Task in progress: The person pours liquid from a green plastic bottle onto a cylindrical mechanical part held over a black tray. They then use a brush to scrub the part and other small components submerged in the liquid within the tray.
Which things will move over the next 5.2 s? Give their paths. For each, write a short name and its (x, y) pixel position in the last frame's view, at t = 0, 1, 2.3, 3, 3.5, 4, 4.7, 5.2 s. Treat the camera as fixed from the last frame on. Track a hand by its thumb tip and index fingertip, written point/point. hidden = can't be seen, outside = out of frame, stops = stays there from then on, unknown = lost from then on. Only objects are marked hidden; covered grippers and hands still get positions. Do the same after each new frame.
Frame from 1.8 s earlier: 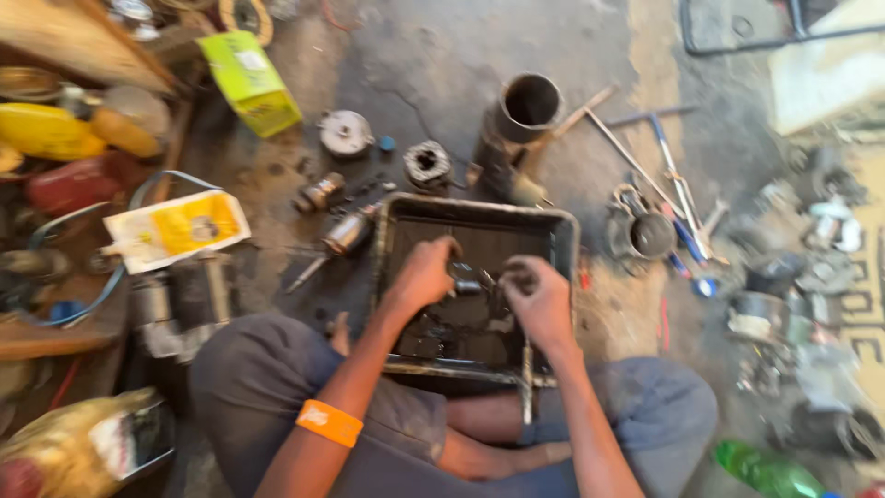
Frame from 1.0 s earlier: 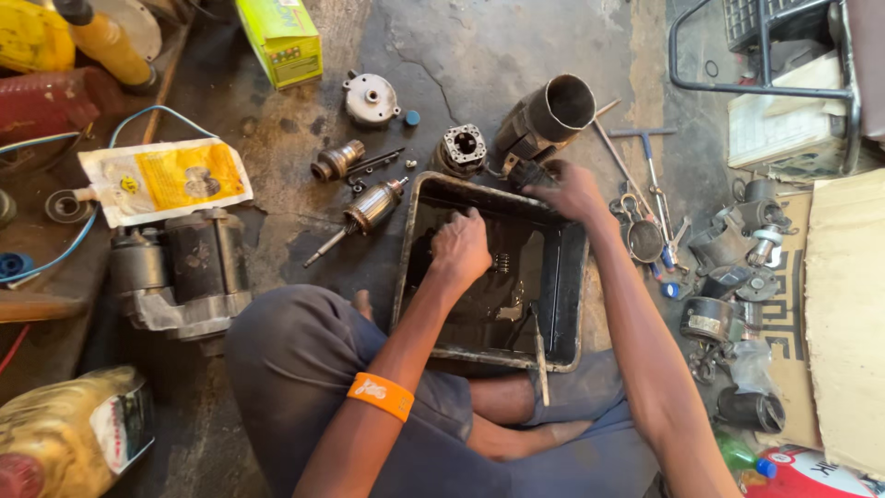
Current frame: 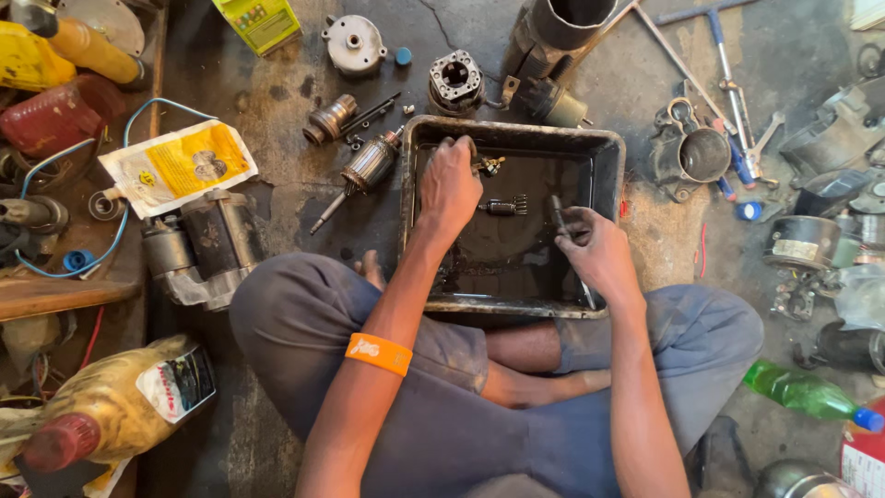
thin cleaning brush: (570, 246) (555, 210) (547, 240) (552, 215) (525, 214) (520, 224) (531, 214) (519, 214)
small metal plunger with forked lever: (484, 163) (469, 143) (489, 187) (496, 185) (492, 189) (495, 188) (492, 183) (489, 185)
left hand: (463, 170)/(466, 146) (482, 168)/(490, 132) (479, 188)/(470, 177) (497, 188)/(484, 182) (491, 195)/(486, 183) (490, 186)/(485, 174) (489, 188)/(483, 179) (493, 193)/(482, 183)
right hand: (560, 241)/(569, 214) (557, 220)/(566, 190) (545, 234)/(549, 220) (547, 221)/(546, 196) (529, 220)/(526, 200) stops

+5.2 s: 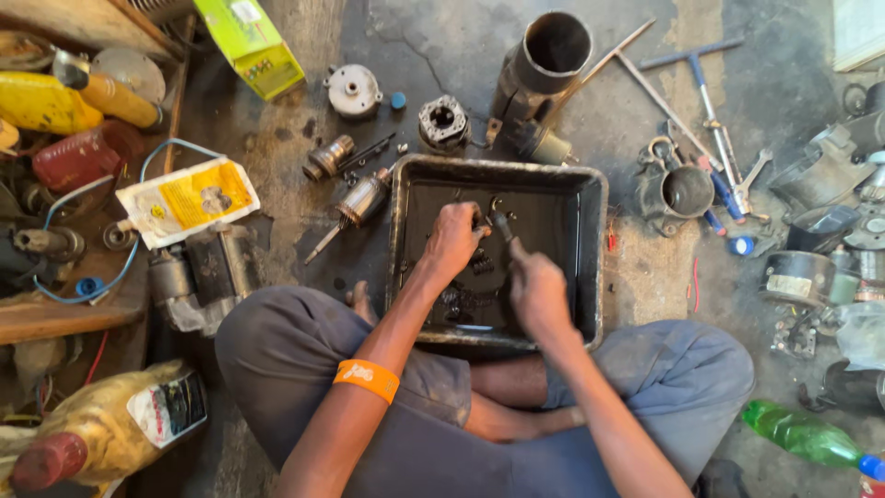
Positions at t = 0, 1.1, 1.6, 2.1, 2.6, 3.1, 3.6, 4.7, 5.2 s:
thin cleaning brush: (514, 249) (519, 238) (518, 244) (522, 240) (525, 250) (522, 251) (530, 246) (530, 229) (518, 250)
left hand: (489, 228)/(479, 218) (479, 227)/(486, 207) (480, 223)/(486, 204) (480, 226)/(486, 203) (482, 227)/(486, 208) (475, 224)/(480, 220) (472, 213)/(479, 207) (480, 220)/(481, 215) (478, 219)/(482, 214)
right hand: (522, 262)/(519, 241) (519, 251)/(519, 227) (525, 248)/(522, 223) (525, 238)/(523, 221) (528, 244)/(515, 231) (529, 239)/(515, 229) (532, 231)/(520, 222) (531, 248)/(528, 220) (531, 252)/(522, 221)

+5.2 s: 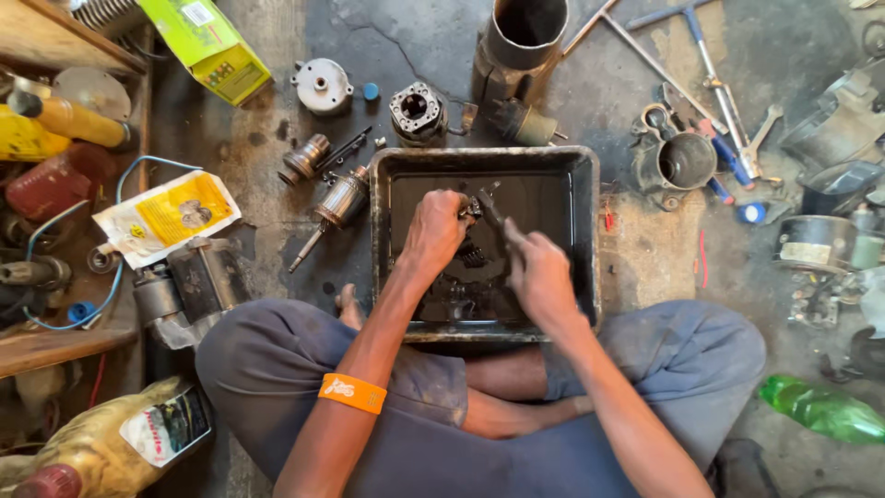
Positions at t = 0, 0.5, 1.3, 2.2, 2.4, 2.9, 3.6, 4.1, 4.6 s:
thin cleaning brush: (507, 235) (509, 204) (539, 210) (504, 225) (495, 223) (513, 215) (507, 217) (499, 244) (536, 227)
small metal plunger with forked lever: (473, 209) (474, 188) (474, 196) (466, 197) (464, 197) (461, 191) (459, 192) (464, 196) (475, 206)
left hand: (466, 204)/(470, 198) (477, 207)/(474, 199) (473, 211)/(466, 201) (461, 200)/(456, 197) (462, 196)/(458, 198) (458, 190)/(457, 190) (460, 190)/(456, 184) (466, 189)/(460, 181) (473, 214)/(475, 186)
right hand: (522, 237)/(511, 204) (517, 231)/(512, 199) (535, 228)/(536, 203) (508, 237)/(500, 210) (505, 237)/(497, 206) (517, 232)/(506, 201) (517, 240)/(507, 209) (514, 244)/(501, 220) (536, 235)/(532, 212)

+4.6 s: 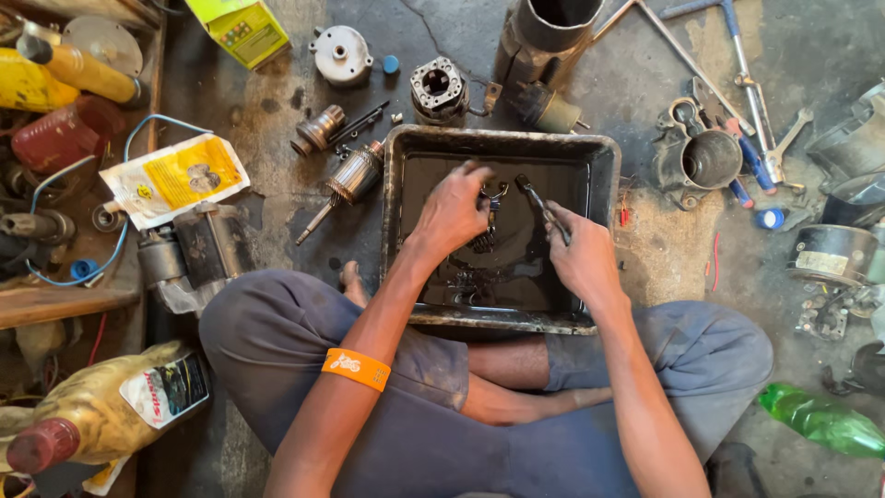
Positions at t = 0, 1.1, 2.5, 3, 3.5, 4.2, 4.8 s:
thin cleaning brush: (550, 219) (516, 228) (534, 221) (510, 223) (518, 219) (537, 215) (523, 217)
left hand: (487, 202)/(491, 175) (482, 196)/(472, 189) (480, 200)/(471, 175) (480, 203)/(470, 158) (482, 205)/(462, 151) (480, 205)/(472, 161) (486, 202)/(478, 189)
right hand: (550, 227)/(547, 203) (522, 240)/(516, 213) (535, 230)/(533, 204) (522, 230)/(515, 206) (522, 230)/(514, 203) (541, 221)/(537, 198) (528, 227)/(524, 202)

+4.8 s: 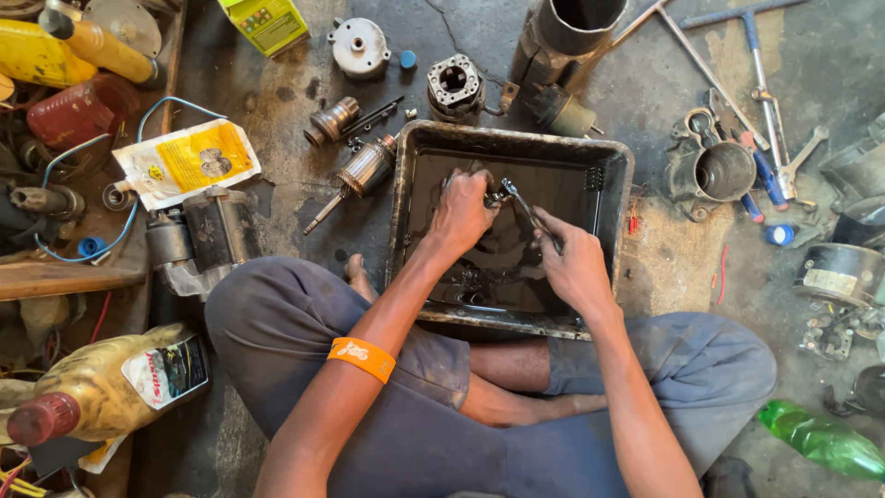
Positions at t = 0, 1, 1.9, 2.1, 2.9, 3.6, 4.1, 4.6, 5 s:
left hand: (497, 203)/(490, 190) (501, 200)/(489, 181) (502, 201)/(497, 185) (502, 204)/(499, 187) (496, 197)/(488, 182) (489, 193)/(482, 172) (490, 177)/(475, 172) (499, 182)/(466, 183) (496, 183)/(462, 181)
right hand: (540, 230)/(536, 205) (547, 239)/(541, 208) (539, 249)/(534, 221) (543, 247)/(536, 220) (543, 233)/(539, 205) (555, 227)/(552, 202) (547, 232)/(543, 205) (534, 228)/(531, 199) (532, 231)/(528, 202)

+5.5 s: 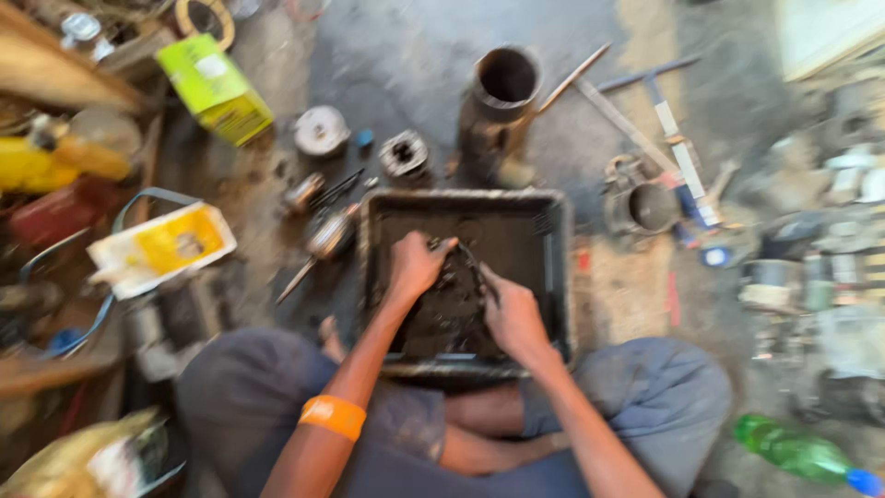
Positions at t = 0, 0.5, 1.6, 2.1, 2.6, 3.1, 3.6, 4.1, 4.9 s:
thin cleaning brush: (481, 277) (484, 274) (480, 278) (488, 279) (491, 270) (494, 264) (485, 265) stops
left hand: (452, 239)/(426, 251) (460, 237)/(435, 238) (454, 244)/(439, 245) (455, 253)/(445, 238) stops
right hand: (487, 288)/(482, 262) (490, 288)/(488, 264) (481, 295)/(476, 271) (495, 291)/(491, 268) (497, 283)/(490, 257) (505, 280)/(498, 254) (496, 286)/(486, 264) (495, 286)/(485, 261) (505, 278)/(496, 250)

